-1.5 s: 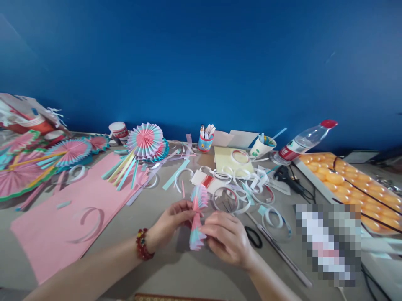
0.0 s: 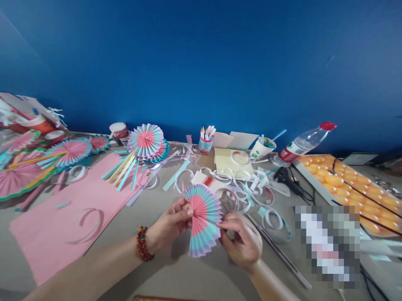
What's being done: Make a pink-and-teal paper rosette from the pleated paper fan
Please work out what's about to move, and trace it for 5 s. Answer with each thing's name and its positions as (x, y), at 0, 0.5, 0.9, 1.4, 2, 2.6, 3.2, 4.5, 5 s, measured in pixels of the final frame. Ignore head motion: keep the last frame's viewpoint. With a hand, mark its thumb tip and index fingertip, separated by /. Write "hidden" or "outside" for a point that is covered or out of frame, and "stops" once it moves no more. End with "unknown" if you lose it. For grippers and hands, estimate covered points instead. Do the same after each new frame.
pink-and-teal pleated paper fan: (203, 219) (204, 220) (204, 219) (202, 218) (201, 214) (199, 212) (199, 211) (203, 220) (200, 213)
left hand: (195, 211)/(198, 201) (195, 213)/(198, 203) (194, 213)/(195, 206) (194, 212)/(198, 198) (192, 210)/(192, 198) (192, 208)/(192, 195) (192, 206)/(193, 196) (196, 214)/(199, 203) (193, 208)/(196, 197)
right hand: (222, 224)/(219, 226) (222, 223)/(222, 229) (222, 221)/(224, 226) (225, 225)/(220, 222) (225, 224)/(219, 225) (222, 222)/(216, 224) (219, 221)/(209, 219) (223, 222)/(203, 219) (222, 221)/(212, 219)

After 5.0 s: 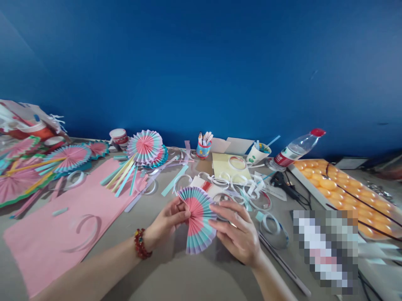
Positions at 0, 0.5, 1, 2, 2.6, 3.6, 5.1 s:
left hand: (192, 213)/(194, 202) (188, 205)/(186, 203) (193, 215)/(195, 208) (189, 208)/(190, 213) (188, 208)/(190, 211) (199, 223)/(202, 212) (194, 216)/(194, 207)
right hand: (220, 226)/(210, 223) (221, 219)/(219, 201) (210, 218)/(212, 196) (214, 213)/(209, 200) (210, 223)/(206, 205) (206, 222)/(206, 222) (214, 211)/(209, 210)

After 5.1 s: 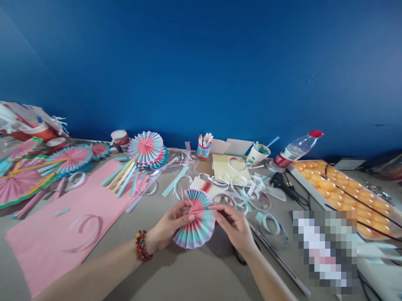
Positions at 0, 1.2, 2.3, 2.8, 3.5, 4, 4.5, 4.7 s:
pink-and-teal pleated paper fan: (195, 219) (192, 209) (194, 219) (191, 246) (189, 251) stops
left hand: (194, 216)/(194, 208) (189, 206)/(192, 202) (195, 215)/(199, 209) (195, 239)/(197, 224) (211, 221)/(219, 214) (208, 209)/(209, 208) stops
right hand: (214, 211)/(209, 211) (209, 223)/(209, 200) (245, 204)/(240, 204) (224, 218)/(223, 219) (227, 218)/(218, 216) (235, 208)/(237, 191) (234, 208)/(233, 192) (233, 211)/(232, 193)

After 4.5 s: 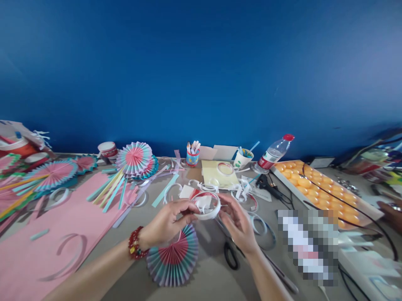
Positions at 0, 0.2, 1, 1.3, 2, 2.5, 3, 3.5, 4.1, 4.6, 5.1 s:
white double-sided tape roll: (206, 206) (205, 208) (192, 204) (194, 207) (196, 208) (195, 209) (194, 202) (193, 202) (193, 201) (172, 194) (170, 200)
short strip of white tape: hidden hidden hidden hidden hidden hidden (206, 217) (204, 216) (206, 215) (216, 197) (207, 188)
left hand: (196, 215)/(199, 216) (194, 215)/(198, 215) (198, 221)/(196, 225) (201, 224)/(197, 230) (203, 226)/(199, 231) (203, 227)/(200, 228) (192, 213)/(201, 213) (190, 214)/(201, 212) (192, 208)/(202, 209) (174, 205)/(180, 206) (180, 238)/(177, 240)
right hand: (221, 211)/(218, 196) (219, 214)/(217, 197) (215, 222)/(213, 218) (209, 222)/(206, 215) (208, 221)/(210, 222) (210, 219)/(211, 221) (215, 221)/(215, 221) (212, 221)/(215, 222) (216, 222)/(218, 225) (225, 209)/(225, 206) (215, 212)/(214, 197)

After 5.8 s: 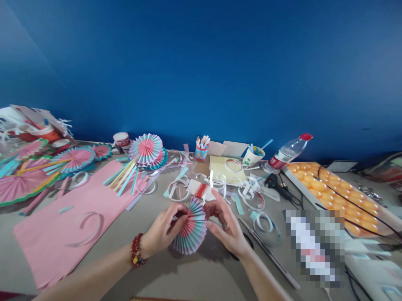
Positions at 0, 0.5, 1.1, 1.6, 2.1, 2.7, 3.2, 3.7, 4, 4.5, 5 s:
pink-and-teal pleated paper fan: (190, 226) (184, 222) (184, 232) stops
short strip of white tape: (211, 180) (208, 180) (215, 180) (198, 213) (203, 217) (196, 229) stops
left hand: (185, 216)/(188, 214) (183, 208)/(185, 201) (191, 221)/(193, 210) (191, 218)/(187, 218) (190, 228)/(196, 223) (191, 231)/(199, 223) (192, 234)/(200, 224) (192, 235)/(201, 219) stops
right hand: (209, 222)/(214, 191) (204, 225)/(210, 191) (213, 210)/(216, 191) (213, 224)/(207, 215) (209, 219)/(209, 216) (204, 225)/(208, 227) (204, 223)/(208, 225) (205, 221)/(208, 223) stops

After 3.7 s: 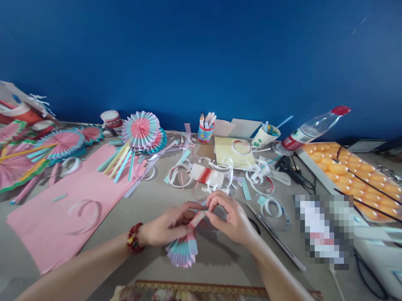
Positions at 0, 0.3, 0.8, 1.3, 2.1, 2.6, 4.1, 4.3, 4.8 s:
short strip of white tape: (199, 218) (199, 218) (198, 218) (198, 218) (198, 218) (198, 220) (203, 212) (204, 211) (203, 208)
left hand: (196, 229)/(206, 209) (195, 230)/(205, 209) (195, 230)/(205, 209) (195, 231)/(205, 209) (195, 231)/(206, 209) (195, 232)/(205, 220) (202, 219)/(201, 215) (201, 217)/(197, 227) (198, 216)/(195, 229)
right hand: (210, 212)/(214, 215) (209, 211)/(213, 214) (211, 210)/(214, 213) (211, 209)/(214, 212) (212, 209)/(214, 212) (210, 208)/(211, 209) (208, 214)/(211, 189) (211, 213)/(215, 187) (212, 206)/(214, 187)

